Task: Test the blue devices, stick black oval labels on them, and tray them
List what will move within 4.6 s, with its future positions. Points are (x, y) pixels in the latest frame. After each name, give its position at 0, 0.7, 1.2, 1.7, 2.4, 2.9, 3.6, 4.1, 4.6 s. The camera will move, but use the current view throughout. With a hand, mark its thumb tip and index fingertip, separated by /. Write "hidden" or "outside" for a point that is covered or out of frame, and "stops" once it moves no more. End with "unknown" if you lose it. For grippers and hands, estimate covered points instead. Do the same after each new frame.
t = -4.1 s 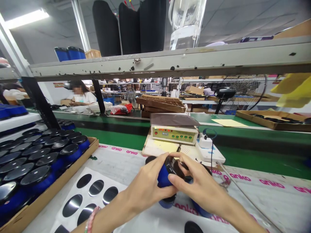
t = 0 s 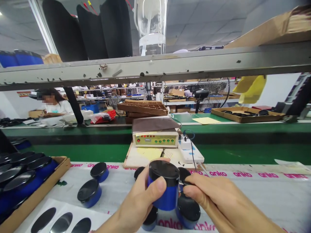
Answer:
blue device with black top: (139, 173) (139, 173) (139, 173) (139, 173) (154, 177) (158, 179) (165, 174) (168, 184) (106, 177)
blue device with black top: (184, 175) (184, 175) (184, 175) (184, 175) (180, 178) (178, 178) hidden hidden (182, 180)
blue device with black top: (164, 184) (159, 168) (159, 174) (215, 204) (209, 210) stops
black test cable with plug: (185, 184) (180, 176) (180, 170) (255, 140) (178, 172) (175, 175) (177, 166) (179, 167) (179, 170)
left hand: (164, 179)/(167, 162) (160, 179)/(172, 183) (158, 187)/(166, 174) (213, 222)/(213, 178) (157, 188)/(159, 167) (164, 191)/(162, 166) (167, 187)/(162, 155) (170, 192)/(168, 159) (124, 189)/(123, 171)
right hand: (186, 187)/(188, 200) (174, 179)/(167, 183) (172, 187)/(172, 196) (250, 146)/(247, 146) (179, 179)/(178, 177) (178, 180)/(177, 181) (167, 178)/(163, 165) (168, 174)/(172, 171) unknown

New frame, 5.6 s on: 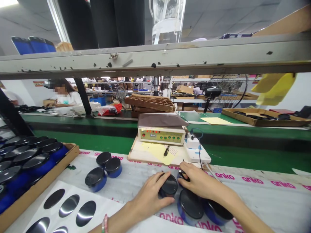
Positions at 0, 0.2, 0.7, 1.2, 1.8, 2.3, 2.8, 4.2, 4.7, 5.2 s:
blue device with black top: (190, 206) (190, 206) (188, 200) (174, 190) (145, 174) (109, 186) (112, 195) (112, 195) (116, 191) (124, 185)
blue device with black top: (104, 160) (104, 160) (104, 160) (104, 160) (104, 160) (104, 160) (110, 161) (119, 161) (118, 161) (118, 158)
blue device with black top: (96, 179) (96, 179) (96, 179) (96, 179) (96, 179) (96, 179) (96, 179) (96, 179) (103, 181) (109, 182)
black test cable with plug: (183, 173) (184, 171) (188, 190) (186, 172) (212, 157) (215, 155) (217, 153) (227, 153) (216, 158) (207, 162)
left hand: (172, 203)/(170, 172) (172, 202)/(170, 172) (181, 231)/(175, 169) (177, 200)/(172, 162) (146, 188)/(151, 164) (112, 184)/(114, 158) (119, 163)/(117, 161) (124, 180)/(121, 158) (118, 198)/(116, 187) (122, 156)/(123, 150)
right hand: (181, 177)/(183, 178) (182, 177)/(184, 177) (191, 209)/(187, 200) (175, 175)/(172, 173) (194, 159)/(193, 150) unknown

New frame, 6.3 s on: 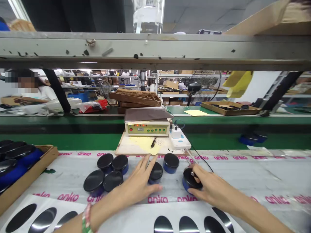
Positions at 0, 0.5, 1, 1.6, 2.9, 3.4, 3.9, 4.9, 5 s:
blue device with black top: (155, 173) (169, 184) (169, 184) (169, 184) (169, 184) (169, 184) (169, 184) (169, 184) (169, 182)
blue device with black top: (192, 180) (186, 184) (186, 184) (186, 184) (186, 184) (186, 184) (186, 184) (186, 184) (187, 181)
blue device with black top: (248, 139) (230, 130) (218, 123) (177, 152) (158, 145) (155, 162) (167, 156) (137, 160) (135, 161)
black test cable with plug: (194, 175) (238, 128) (230, 123) (183, 161) (176, 158) (175, 154) (175, 151) (182, 155) (186, 164)
left hand: (161, 187)/(157, 158) (167, 191)/(162, 162) (173, 156)/(174, 156) (163, 152)/(169, 145) (161, 162)/(171, 146) (155, 173)/(156, 147) (173, 172)/(164, 142) (147, 174)/(149, 156) (172, 198)/(168, 166)
right hand: (189, 190)/(193, 181) (224, 130)/(225, 130) (217, 121)/(221, 124) (185, 165)/(177, 167) (169, 160)/(168, 166) (172, 159)/(175, 156) (169, 160)/(170, 157) (179, 161)/(181, 159) (182, 173)/(182, 168)

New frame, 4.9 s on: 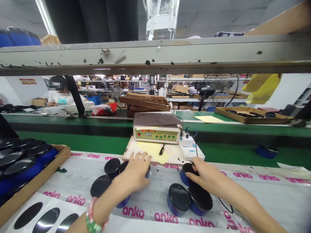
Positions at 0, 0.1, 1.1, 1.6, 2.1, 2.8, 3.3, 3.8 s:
blue device with black top: (178, 199) (179, 197) (178, 193) (177, 191) (175, 193) (202, 203) (197, 202) (204, 201)
blue device with black top: (200, 199) (199, 199) (187, 193) (138, 188) (142, 198) (141, 194) (140, 191) (140, 191)
black test cable with plug: (194, 168) (199, 178) (197, 181) (135, 190) (175, 187) (204, 196) (198, 197) (204, 197)
left hand: (155, 185)/(157, 165) (182, 219)/(178, 178) (203, 228)/(187, 162) (149, 164)/(148, 163) (156, 197)/(154, 177) unknown
right hand: (190, 174)/(193, 172) (194, 189)/(194, 183) (184, 185)/(178, 175) (138, 199)/(135, 187) (180, 204)/(177, 196) (207, 217)/(211, 211) (200, 214)/(203, 207) (204, 217)/(202, 204)

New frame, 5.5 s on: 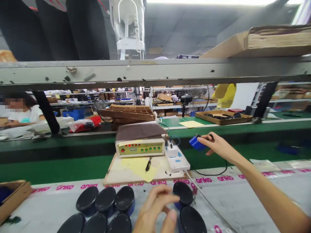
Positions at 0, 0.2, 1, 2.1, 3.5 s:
blue device with black top: (198, 142) (162, 216) (150, 211) (136, 192) (223, 230)
black test cable with plug: (211, 137) (181, 184) (170, 210) (164, 195) (270, 148)
left hand: (173, 209)/(179, 200) outside/(163, 172) (141, 186)/(153, 174) (144, 213)/(150, 210) outside/(224, 208)
right hand: (198, 138)/(201, 141) (167, 198)/(169, 187) (175, 224)/outside (164, 196)/(151, 200) (271, 157)/(256, 157)

